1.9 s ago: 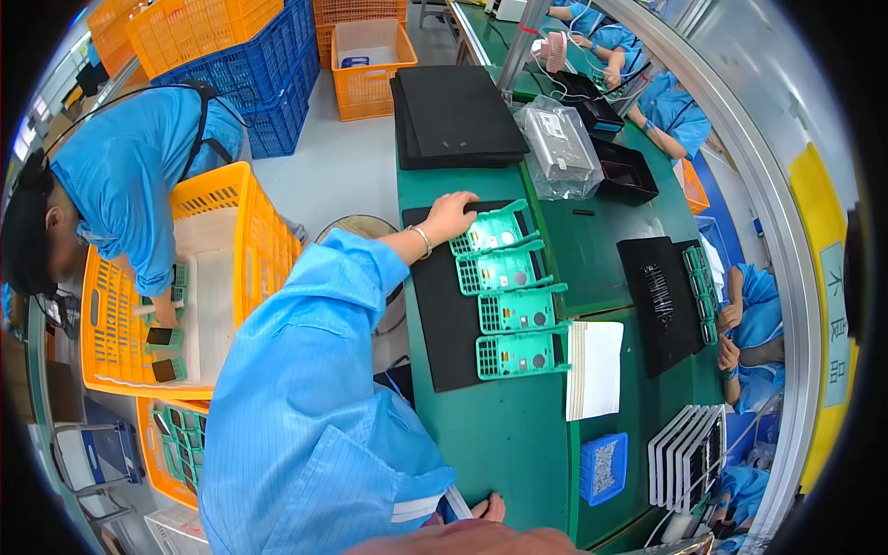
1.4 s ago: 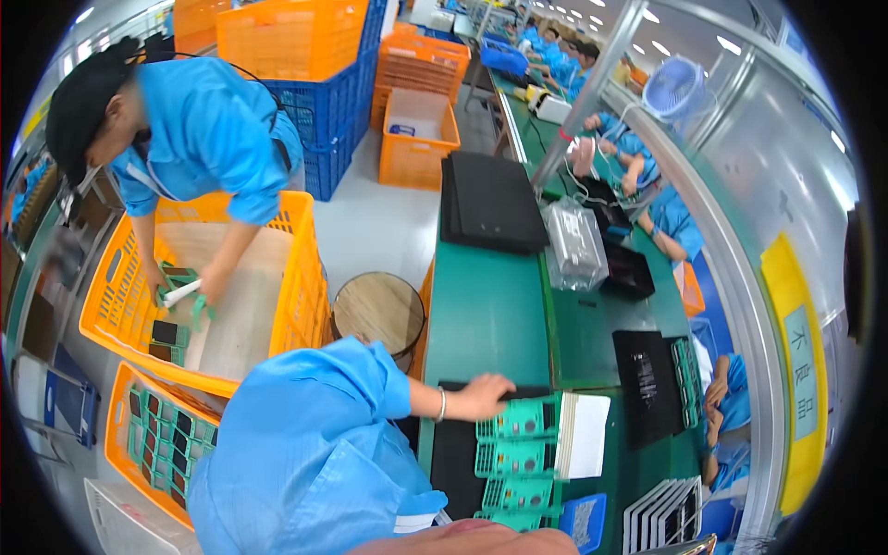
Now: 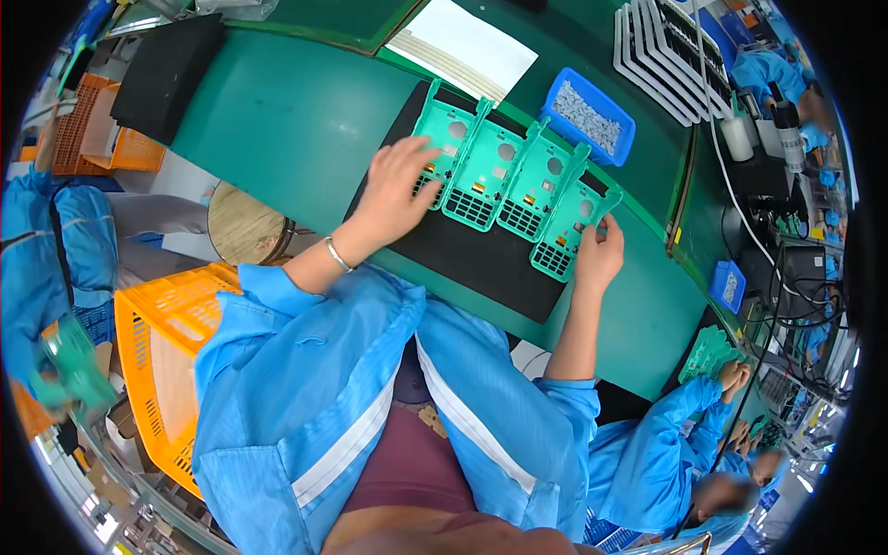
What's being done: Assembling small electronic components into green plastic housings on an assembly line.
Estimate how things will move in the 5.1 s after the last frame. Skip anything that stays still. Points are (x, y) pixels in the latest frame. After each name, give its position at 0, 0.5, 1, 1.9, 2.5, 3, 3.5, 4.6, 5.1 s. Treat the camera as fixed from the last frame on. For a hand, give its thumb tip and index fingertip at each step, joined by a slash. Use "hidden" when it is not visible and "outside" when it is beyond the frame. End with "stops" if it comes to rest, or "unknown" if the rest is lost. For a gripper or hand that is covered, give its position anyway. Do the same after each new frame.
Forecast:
first handful of small grey components: hidden hidden (572, 121) (516, 185) (504, 212) (525, 220) (523, 231) (486, 208) (488, 197)
left hand: (433, 186)/(437, 154) (410, 145)/(418, 128) (443, 180)/(458, 174) (509, 149)/(541, 165) (499, 173)/(529, 191) (509, 202)/(526, 205) (518, 219)/(521, 222) (480, 203)/(496, 204) (480, 192)/(489, 194)
right hand: (589, 229)/(606, 215) (600, 213)/(609, 197) (571, 126)/(581, 111) (540, 184)/(535, 170) (521, 210)/(523, 206) (555, 222)/(555, 222) (534, 234)/(534, 232) (560, 215)/(560, 217) (557, 236)/(558, 213)

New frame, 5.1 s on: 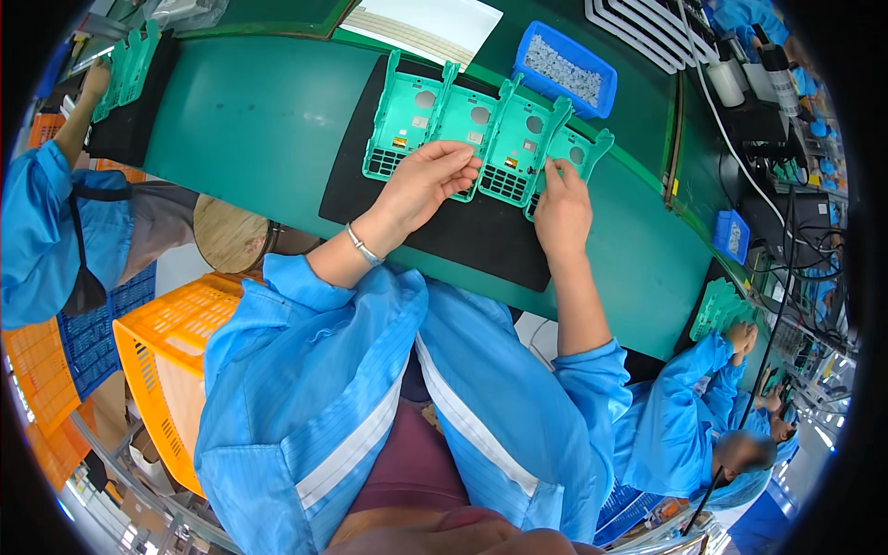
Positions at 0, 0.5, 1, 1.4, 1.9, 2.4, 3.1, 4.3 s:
first handful of small grey components: (472, 155) (464, 147) (461, 149) (474, 171) (438, 155) (430, 144) (418, 141) (439, 158)
left hand: (461, 151)/(472, 152) (451, 147)/(460, 143) (447, 148)/(462, 149) (465, 165)/(478, 170) (426, 152)/(445, 152) (419, 146)/(432, 144) (407, 138)/(419, 140) (426, 154)/(437, 154)
right hand: (553, 187)/(551, 163) (553, 188)/(550, 161) (501, 180)/(500, 166) (487, 176)/(487, 174) (514, 133)/(516, 137) (514, 143)/(510, 135) (472, 161)/(468, 144) (449, 158)/(449, 157)

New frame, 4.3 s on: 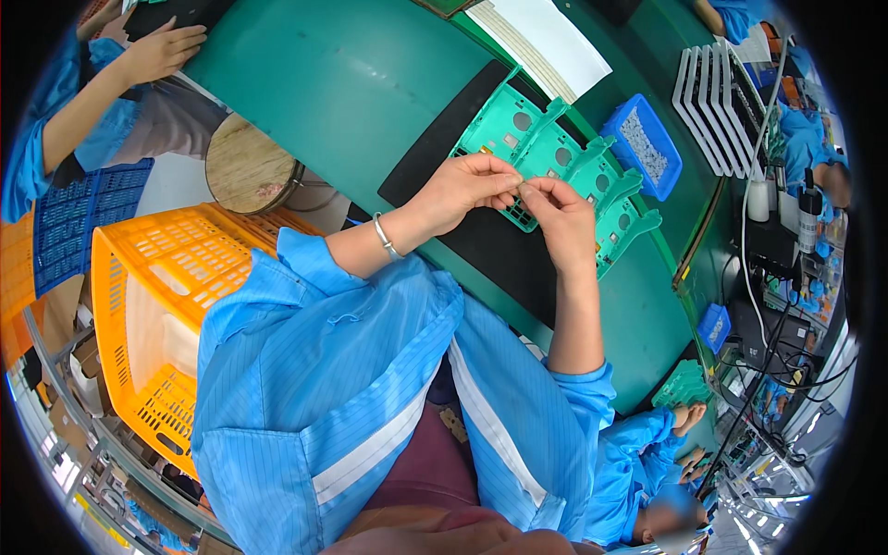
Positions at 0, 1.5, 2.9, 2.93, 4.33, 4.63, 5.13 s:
first handful of small grey components: (518, 185) (479, 172) (465, 144) (465, 145) hidden hidden hidden
left hand: (509, 177)/(515, 179) (473, 167)/(486, 167) (450, 139)/(462, 140) (450, 139)/(461, 140) (453, 137)/(473, 137) (451, 138)/(470, 138) (446, 124)/(450, 117)
right hand: (527, 189)/(524, 186) (541, 155)/(539, 159) (504, 170)/(501, 154) (501, 168)/(498, 153) (504, 121)/(508, 123) (500, 139)/(500, 120) (548, 176)/(546, 149)

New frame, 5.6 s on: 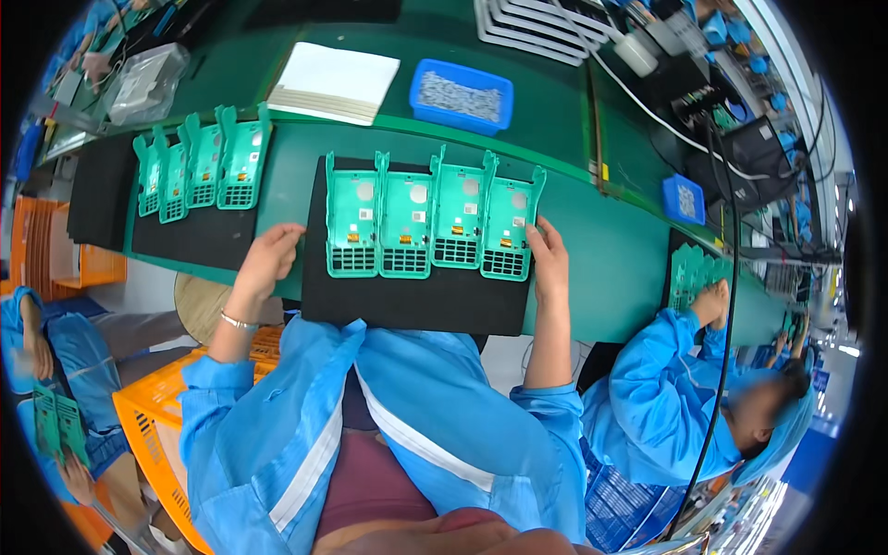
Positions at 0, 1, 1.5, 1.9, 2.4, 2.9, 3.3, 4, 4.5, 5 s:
black foam mat with four green housings: (420, 243) (592, 221) (582, 207) stops
black foam mat with four green housings: (198, 191) (198, 191) (198, 191) (215, 203) (227, 202) (232, 195) (221, 188) (227, 181) stops
second handful of small grey components: hidden hidden hidden hidden hidden hidden hidden (296, 63) (289, 54) (196, 134)
left hand: (297, 232)/(305, 232) (403, 112)/(415, 108) (195, 144)/(202, 140) (141, 191)/(142, 191) (171, 185)/(173, 185) (172, 174)/(179, 175) (171, 173)/(177, 159) (184, 100)/(192, 91) (157, 87)/(173, 76) (187, 110)/(210, 108)
right hand: (530, 228)/(541, 218) (637, 297)/(629, 286) (595, 252)/(598, 241) (385, 229)/(380, 217) (295, 197)/(313, 175) (297, 193)/(319, 171) (286, 167)/(298, 148) (292, 68)/(308, 55) (285, 48)/(292, 47) (190, 119)/(191, 109)

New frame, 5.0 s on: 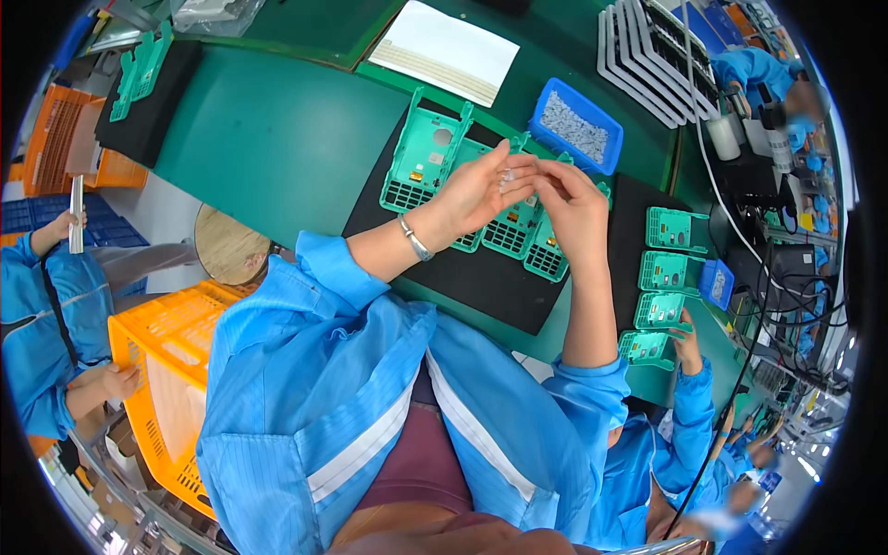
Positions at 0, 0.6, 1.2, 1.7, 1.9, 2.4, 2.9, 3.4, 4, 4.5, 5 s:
second handful of small grey components: (508, 179) (500, 195) (522, 204) (530, 205) (533, 205) (502, 201) (481, 207) (492, 203) (495, 198) (496, 199) (460, 182)
left hand: (503, 142)/(532, 161) (497, 157)/(527, 172) (515, 197)/(520, 200) (518, 200)/(523, 203) (521, 205)/(527, 207) (491, 196)/(506, 195) (474, 198)/(487, 198) (484, 199)/(492, 195) (486, 194)/(494, 195) (487, 199)/(496, 198) (450, 177)/(464, 179)
right hand: (540, 182)/(539, 167) (516, 196)/(517, 189) (530, 205)/(531, 204) (534, 211)/(532, 206) (536, 215)/(534, 210) (559, 215)/(557, 222) (555, 209)/(555, 218) (557, 223)/(555, 211) (535, 222)/(534, 210) (513, 206)/(512, 207) (523, 185)/(523, 185)

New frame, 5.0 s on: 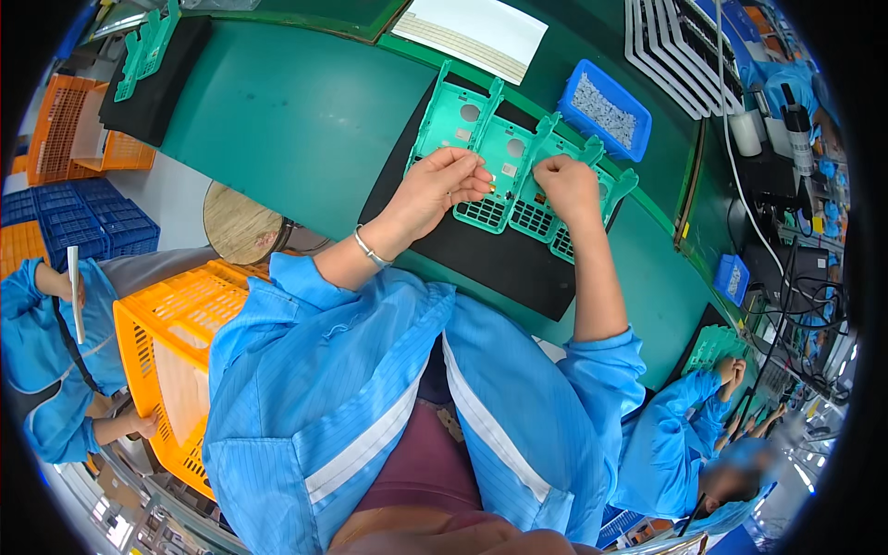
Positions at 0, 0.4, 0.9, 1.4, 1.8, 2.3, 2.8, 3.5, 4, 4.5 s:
second handful of small grey components: (479, 164) (473, 157) (470, 156) (475, 159) (464, 148) (418, 145) (412, 148) (402, 169) (413, 175) (418, 175)
left hand: (469, 158)/(482, 161) (467, 156)/(478, 157) (462, 153)/(473, 150) (463, 155)/(473, 155) (450, 152)/(468, 148) (407, 139)/(424, 144) (403, 141)/(420, 137) (386, 126)/(422, 124) (403, 138)/(438, 135) (410, 141)/(440, 139)
right hand: (542, 171)/(542, 171) (541, 170)/(542, 169) (541, 200)/(537, 171) (506, 177)/(505, 168) (497, 165)/(498, 165) (494, 156)/(495, 159) (494, 160)/(495, 162) (489, 180)/(485, 159) (430, 166)/(425, 159) (434, 168)/(435, 165)

